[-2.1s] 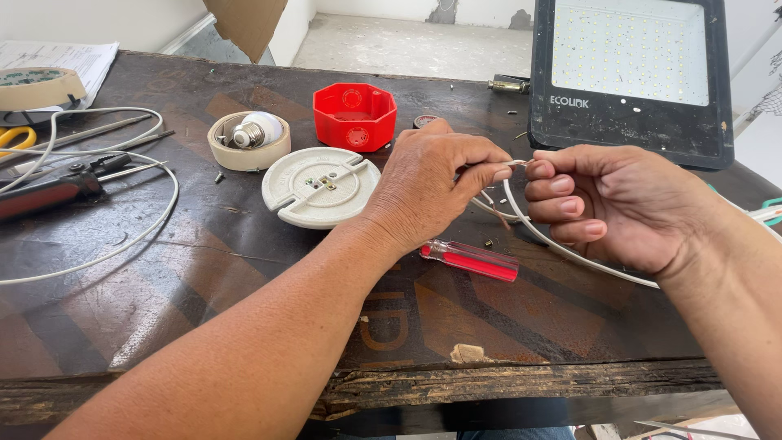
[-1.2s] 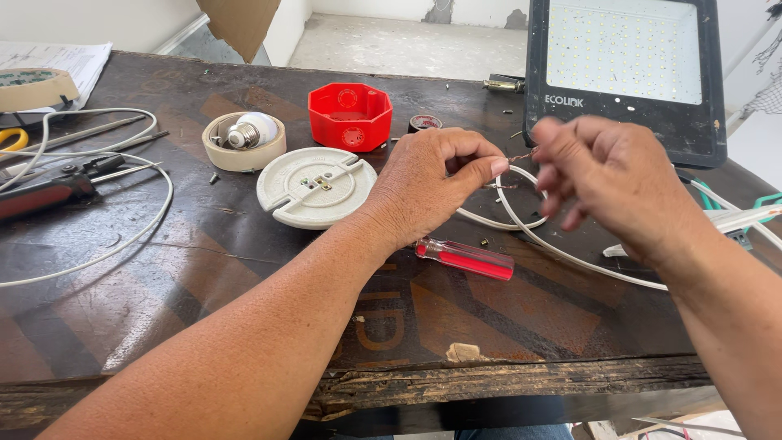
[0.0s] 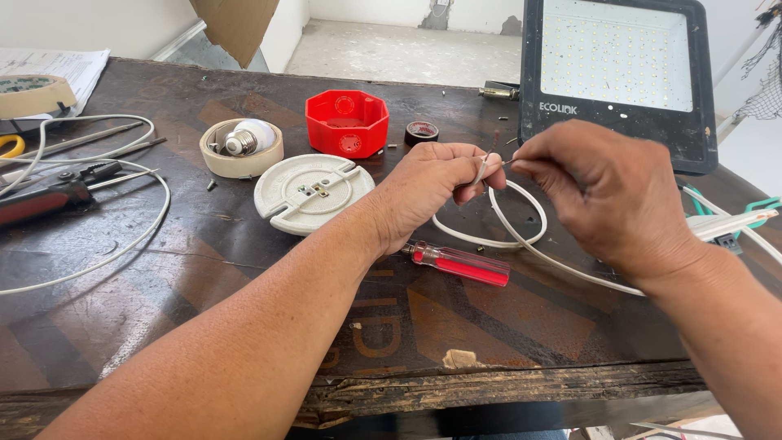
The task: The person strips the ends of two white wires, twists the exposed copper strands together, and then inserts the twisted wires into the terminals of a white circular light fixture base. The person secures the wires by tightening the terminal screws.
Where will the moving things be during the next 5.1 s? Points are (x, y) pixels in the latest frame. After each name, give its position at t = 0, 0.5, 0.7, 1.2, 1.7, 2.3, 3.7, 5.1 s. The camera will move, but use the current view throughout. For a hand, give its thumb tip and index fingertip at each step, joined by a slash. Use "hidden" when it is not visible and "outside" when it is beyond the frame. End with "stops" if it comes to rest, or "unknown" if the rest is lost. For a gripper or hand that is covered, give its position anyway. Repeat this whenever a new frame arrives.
left hand: (497, 156)/(500, 188) (512, 175)/(511, 175) (513, 179)/(509, 173) (495, 167)/(489, 192) (485, 162)/(483, 193) (497, 175)/(494, 184) (498, 162)/(502, 184) (508, 179)/(502, 182)
right hand: (525, 170)/(531, 163) (563, 129)/(543, 192) (539, 138)/(554, 191) (529, 158)/(520, 181) (510, 175)/(516, 164) (543, 126)/(538, 194) (516, 175)/(513, 154) (512, 184)/(506, 193)

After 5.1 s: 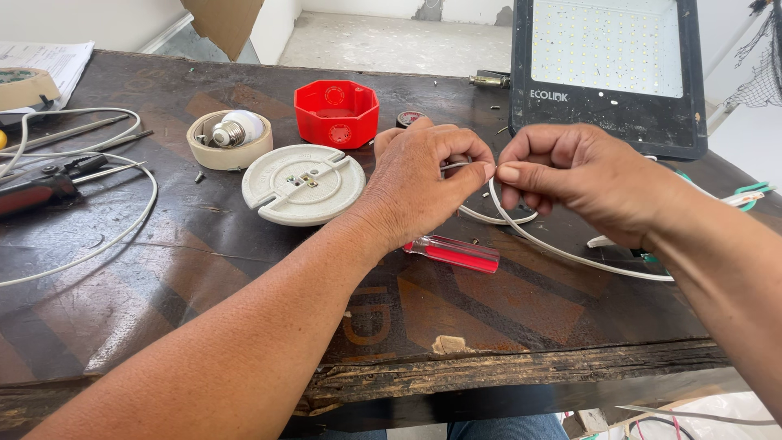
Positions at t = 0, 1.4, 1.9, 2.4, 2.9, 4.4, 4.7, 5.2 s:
left hand: (496, 168)/(491, 172) (489, 162)/(485, 163) (472, 183)/(480, 191) (414, 76)/(428, 72) (496, 146)/(495, 141) (495, 186)/(495, 186) (498, 177)/(494, 178) (492, 180)/(491, 175)
right hand: (501, 173)/(495, 182) (513, 153)/(506, 171) (498, 195)/(490, 183) (510, 108)/(505, 126) (527, 126)/(522, 160) (510, 191)/(513, 180) (531, 166)/(517, 174) (516, 169)/(511, 189)

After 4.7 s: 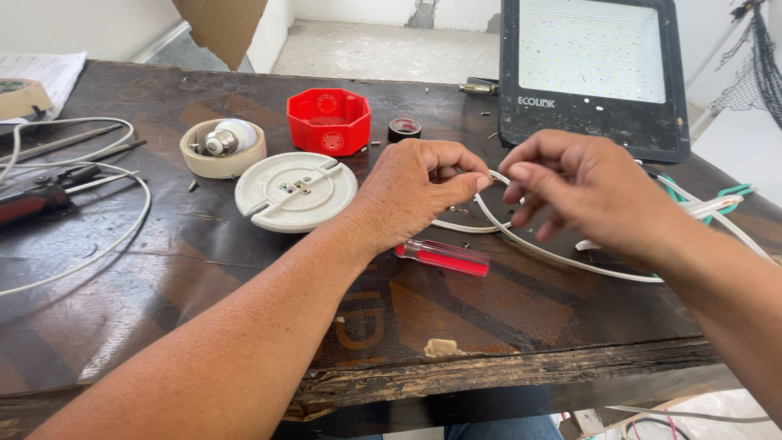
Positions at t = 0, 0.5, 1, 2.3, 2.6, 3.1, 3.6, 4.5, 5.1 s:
white two-core electrical cable: (502, 229) (497, 228) (496, 228) (495, 228) (498, 227) (505, 229) (470, 217) (499, 221) (499, 227)
left hand: (487, 182)/(484, 183) (482, 185)/(481, 180) (482, 185)/(473, 187) (474, 153)/(471, 151) (484, 171)/(478, 173) (470, 176)/(466, 196) (421, 126)/(445, 135) (453, 129)/(451, 140) (461, 144)/(462, 168)
right hand: (520, 171)/(506, 179) (505, 174)/(501, 193) (492, 185)/(497, 191) (497, 150)/(497, 168) (492, 175)/(500, 192) (511, 136)/(519, 143) (480, 219)/(474, 214) (519, 134)/(515, 134) (466, 145)/(471, 138)

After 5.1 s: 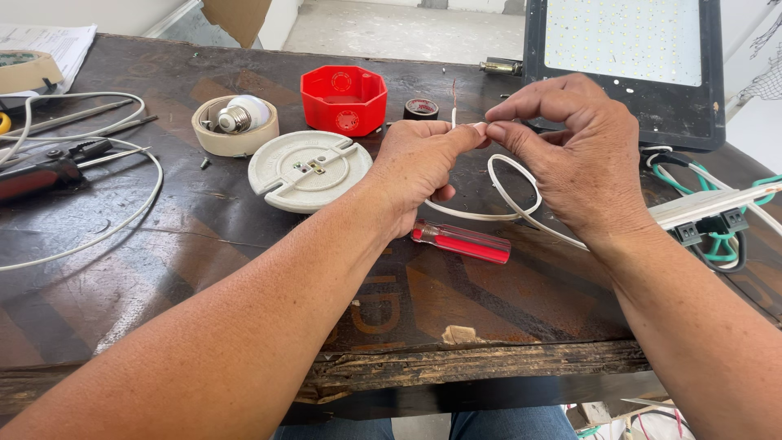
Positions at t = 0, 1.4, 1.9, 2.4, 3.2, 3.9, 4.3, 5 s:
left hand: (482, 127)/(482, 153) (491, 144)/(484, 162) (501, 147)/(498, 159) (502, 131)/(502, 141) (499, 138)/(502, 145) (505, 150)/(501, 158) (488, 146)/(480, 160) (498, 116)/(500, 127)
right hand: (489, 128)/(494, 121) (506, 137)/(493, 138) (521, 141)/(513, 128) (552, 120)/(542, 144) (531, 118)/(527, 128) (517, 128)/(524, 151) (495, 130)/(498, 145) (514, 119)/(511, 127)

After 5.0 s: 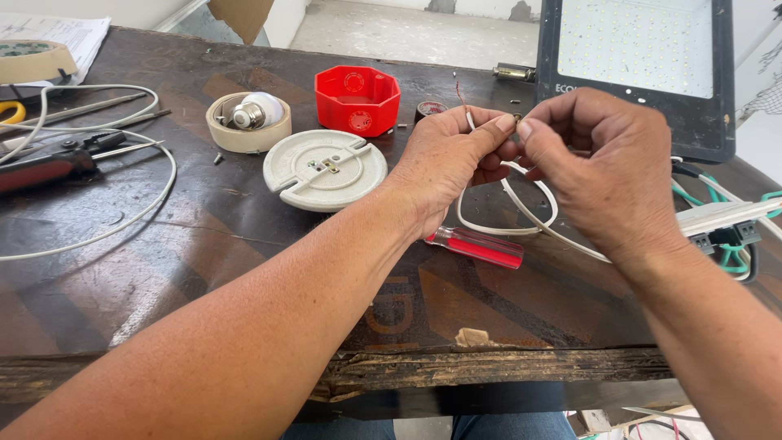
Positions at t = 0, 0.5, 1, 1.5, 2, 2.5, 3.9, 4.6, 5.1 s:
left hand: (509, 121)/(511, 132) (514, 123)/(516, 121) (510, 125)/(512, 122) (510, 135)/(512, 139) (516, 131)/(518, 140) (525, 136)/(515, 148) (526, 181)/(523, 192) (531, 178)/(525, 190) (547, 150)/(541, 169)
right hand: (527, 124)/(523, 132) (535, 107)/(528, 119) (534, 123)/(530, 131) (530, 147)/(536, 153) (536, 137)/(541, 133) (537, 145)/(543, 136) (550, 177)/(551, 157) (550, 175)/(547, 156) (572, 149)/(563, 147)

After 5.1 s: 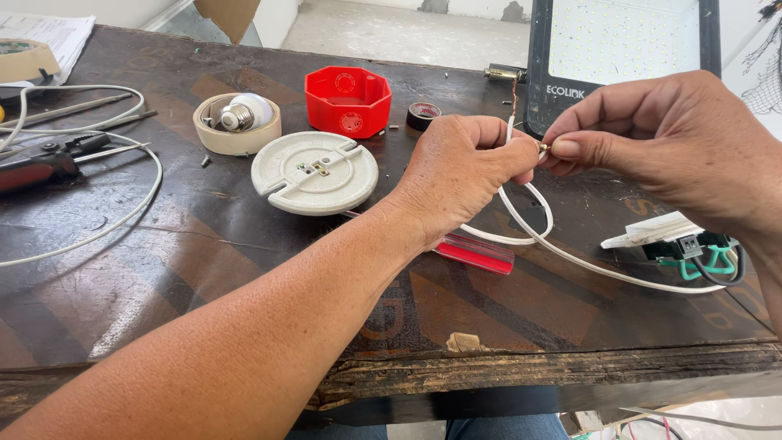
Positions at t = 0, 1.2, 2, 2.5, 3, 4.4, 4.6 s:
left hand: (541, 149)/(534, 168) (521, 133)/(497, 153) (499, 163)/(493, 181) (510, 135)/(503, 143) (514, 145)/(504, 152) (524, 142)/(519, 159) (528, 151)/(520, 165)
right hand: (566, 148)/(556, 146) (534, 129)/(530, 135) (517, 160)/(514, 144) (536, 138)/(523, 146) (527, 143)/(523, 143) (547, 138)/(544, 140) (544, 145)/(540, 149)

